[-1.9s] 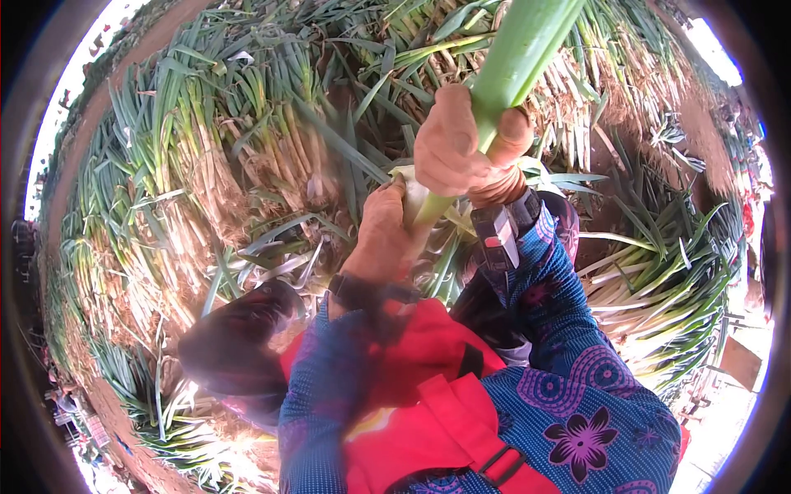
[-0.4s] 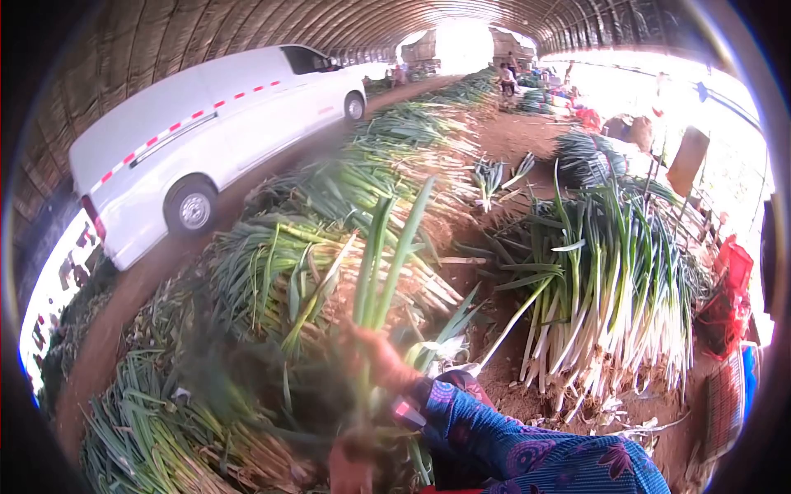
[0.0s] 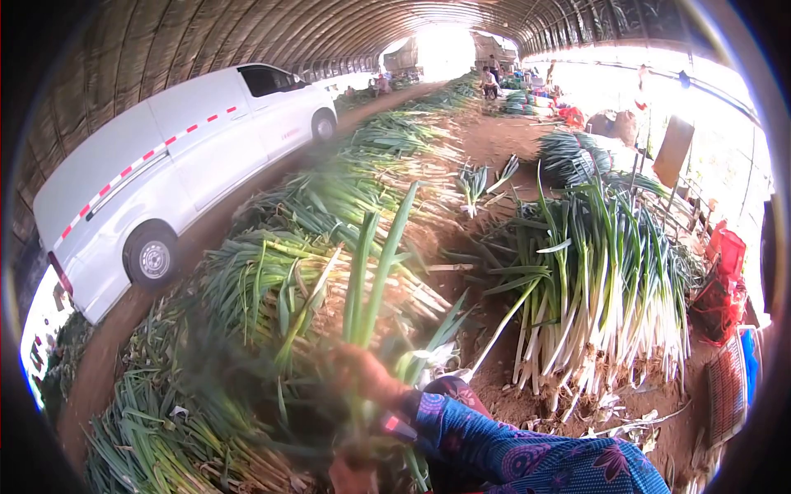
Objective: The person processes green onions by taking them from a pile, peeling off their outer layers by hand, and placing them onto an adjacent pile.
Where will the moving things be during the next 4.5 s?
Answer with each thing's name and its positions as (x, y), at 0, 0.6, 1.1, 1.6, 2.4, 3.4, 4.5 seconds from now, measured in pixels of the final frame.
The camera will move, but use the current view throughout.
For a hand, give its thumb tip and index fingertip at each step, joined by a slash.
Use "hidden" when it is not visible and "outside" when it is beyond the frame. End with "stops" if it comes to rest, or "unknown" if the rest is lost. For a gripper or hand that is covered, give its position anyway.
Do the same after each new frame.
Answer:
green onion with long white stalk: (356, 358) (375, 352) (388, 352) (349, 409) (337, 404) (326, 433) (338, 416)
left hand: (370, 460)/(354, 448) (366, 454)/(354, 449) (361, 463)/(349, 453) (294, 485)/(287, 479) (315, 484)/(302, 478) outside outside
right hand: (340, 340)/(335, 357) (358, 337)/(353, 348) (367, 341)/(363, 350) (357, 351)/(357, 362) (344, 350)/(339, 363) (331, 370)/(330, 380) (339, 371)/(334, 385)

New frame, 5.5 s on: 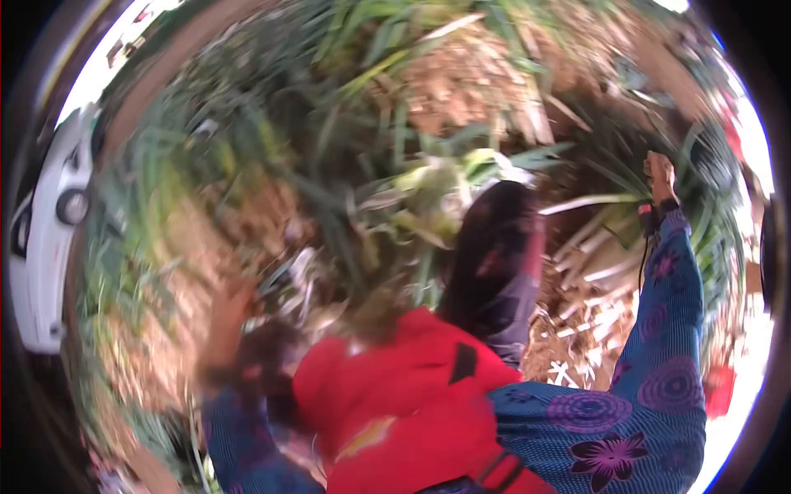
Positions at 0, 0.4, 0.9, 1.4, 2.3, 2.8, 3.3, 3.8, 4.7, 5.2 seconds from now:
thick green onion with broad leaves: hidden hidden (222, 177) (222, 177) (232, 152) (163, 212) (143, 262) (116, 282) (112, 298) (135, 304)
bunch of loose green leaves: (312, 203) (312, 203) (313, 192) (352, 150) (341, 142) stops
dry onion skin strip: hidden hidden hidden hidden hidden (242, 175) (240, 203) (214, 215) (239, 230) hidden
left hand: (247, 284)/(251, 279) (203, 243)/(206, 239) (200, 237)/(204, 230) (175, 254)/(178, 248) (173, 249)/(178, 243) (243, 210)/(254, 210) (212, 196)/(219, 188) (190, 220)/(186, 213) (158, 245)/(158, 231) (132, 303)/(131, 294)
right hand: (648, 149)/(646, 149) (324, 149)/(327, 150) (320, 232)/(319, 230) (358, 197)/(365, 193) (296, 159)/(295, 169) (286, 240)/(293, 217) (334, 284)/(330, 251) (211, 229)/(226, 225) (234, 221)/(234, 222) (470, 131)/(464, 133)

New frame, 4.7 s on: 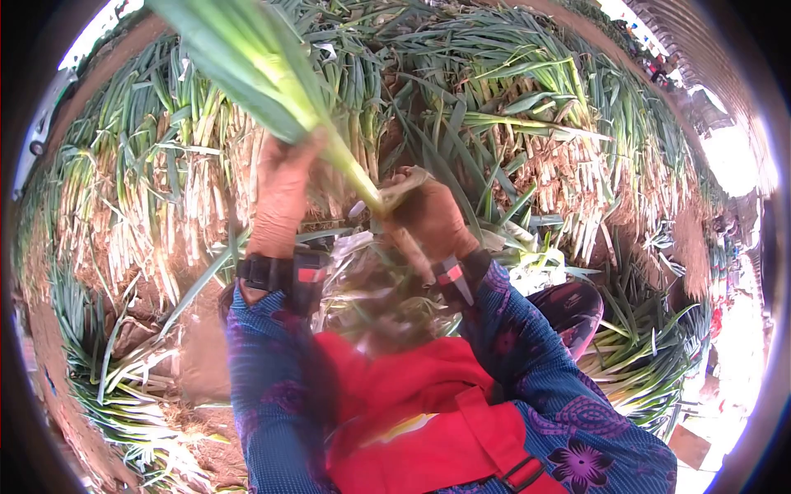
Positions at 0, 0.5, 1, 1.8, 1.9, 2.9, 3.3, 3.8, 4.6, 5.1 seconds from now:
thick green onion with broad leaves: (336, 151) (229, 176) (528, 190) (665, 233) (663, 236) (687, 251) (685, 238) (658, 217) (642, 228) (656, 231)
green onion leaf: hidden hidden hidden hidden hidden (515, 179) (504, 175) (467, 190) (331, 158) hidden
left hand: (324, 130)/(313, 112) (185, 165)/(185, 152) (400, 199)/(411, 184) (538, 222)/(536, 215) (531, 222)/(529, 217) (531, 253)/(526, 246) (537, 227)/(524, 224) (508, 221)/(500, 222) (335, 214)/(312, 211) (547, 248)/(551, 227)
right hand: (406, 177)/(399, 176) (566, 227)/(559, 225) (463, 191)/(447, 171) (560, 186)/(544, 175) (561, 182)/(540, 173) (577, 182)/(558, 175) (577, 179)/(545, 166) (566, 180)/(548, 171) (632, 188)/(616, 178) (592, 169)/(585, 169)

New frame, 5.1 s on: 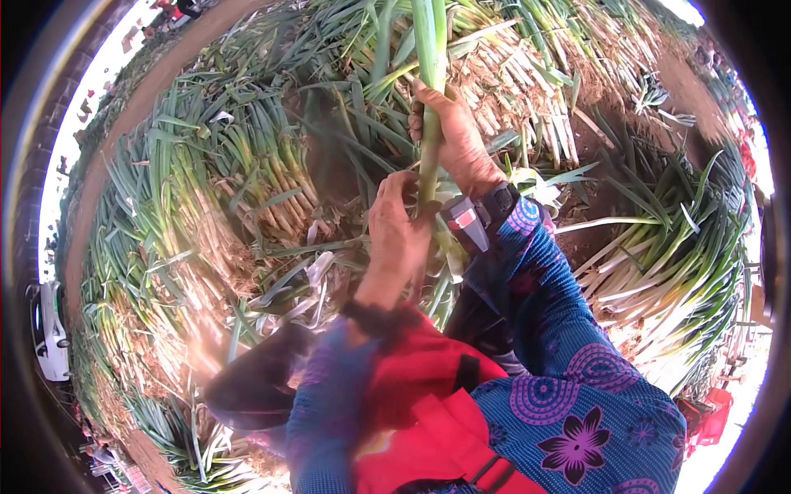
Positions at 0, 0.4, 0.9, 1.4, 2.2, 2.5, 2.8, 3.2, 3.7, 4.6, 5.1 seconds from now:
thick green onion with broad leaves: (431, 130) (432, 129) (427, 131) (461, 126) (520, 138) (481, 148) (498, 139) (491, 143) (448, 123) (389, 183) (391, 179)
pale onion skin: hidden hidden hidden (348, 240) (235, 298) hidden hidden hidden hidden hidden hidden
left hand: (429, 203)/(417, 179) (433, 203)/(420, 195) (437, 222)/(439, 216) (345, 246)/(337, 244) (226, 301)/(223, 293) (355, 297)/(355, 273) (347, 308)/(354, 295) (245, 335)/(259, 334) (406, 291)/(398, 274) (374, 206)/(362, 196) (354, 245)/(339, 245)
right hand: (418, 84)/(421, 88) (425, 88)/(423, 85) (423, 89)/(429, 85) (473, 69)/(485, 67) (560, 96)/(557, 92) (527, 103)/(531, 88) (550, 93)/(542, 90) (556, 99)/(548, 99) (497, 86)/(484, 82) (397, 142)/(389, 146) (423, 121)/(415, 129)

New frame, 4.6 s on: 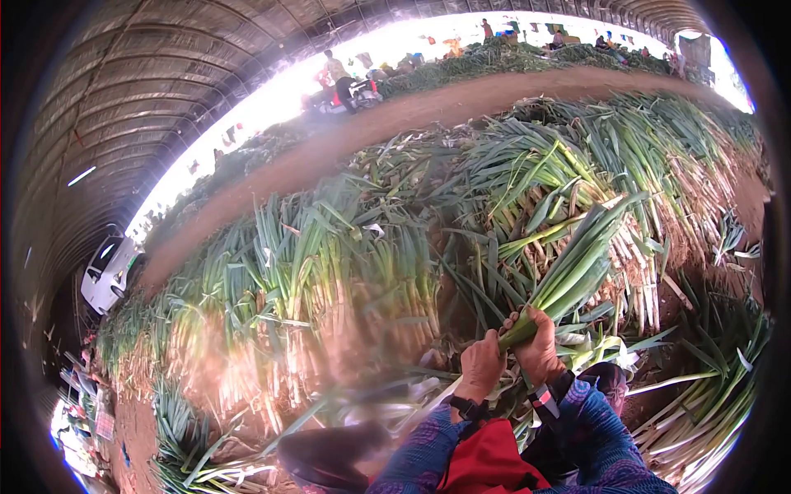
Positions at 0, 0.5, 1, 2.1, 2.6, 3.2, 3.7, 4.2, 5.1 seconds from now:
thick green onion with broad leaves: (517, 336) (519, 334) (517, 326) (537, 306) (547, 310) (583, 341) hidden hidden hidden
left hand: (499, 351)/(494, 341) (475, 375)/(464, 372) (464, 378)/(459, 362) (462, 364)/(456, 362) (469, 394)/(472, 397) (485, 447)/(483, 447) (502, 435)/(503, 422) (434, 390)/(434, 379) (363, 336)/(364, 328)
right hand: (532, 309)/(525, 311) (551, 298)/(544, 303) (564, 290)/(551, 286) (552, 284)/(545, 282) (562, 286)/(552, 280) (597, 308)/(588, 313) unknown

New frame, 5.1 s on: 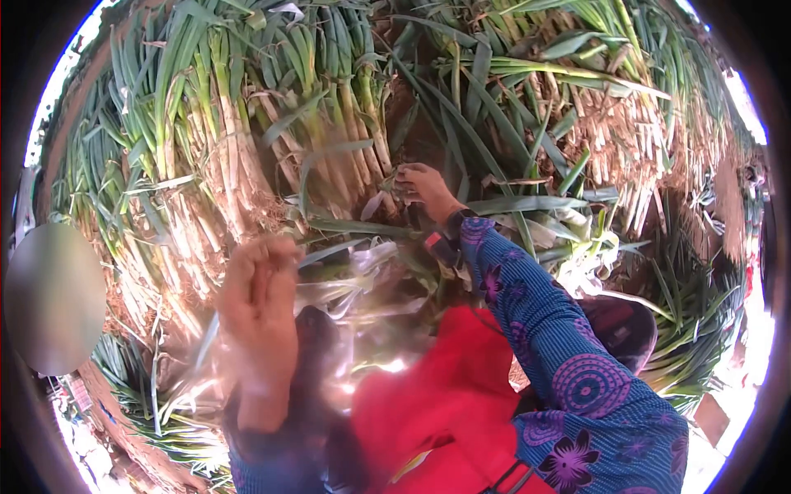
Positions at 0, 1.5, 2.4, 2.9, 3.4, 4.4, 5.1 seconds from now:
green onion with brownish stalk: (371, 117) (434, 184) (586, 356) (568, 311) (647, 411) outside (315, 365)
left hand: (285, 266)/(284, 245) (350, 273)/(352, 261) (526, 305)/(523, 305) (536, 307)/(534, 280) (511, 289)/(515, 295) outside/(354, 469) (325, 355)/(313, 315)
right hand: (406, 169)/(399, 168) (467, 248)/(450, 249) (589, 448)/(567, 443) (555, 365)/(540, 371) (602, 444)/(586, 441) (483, 478)/(451, 411) (346, 356)/(343, 336)

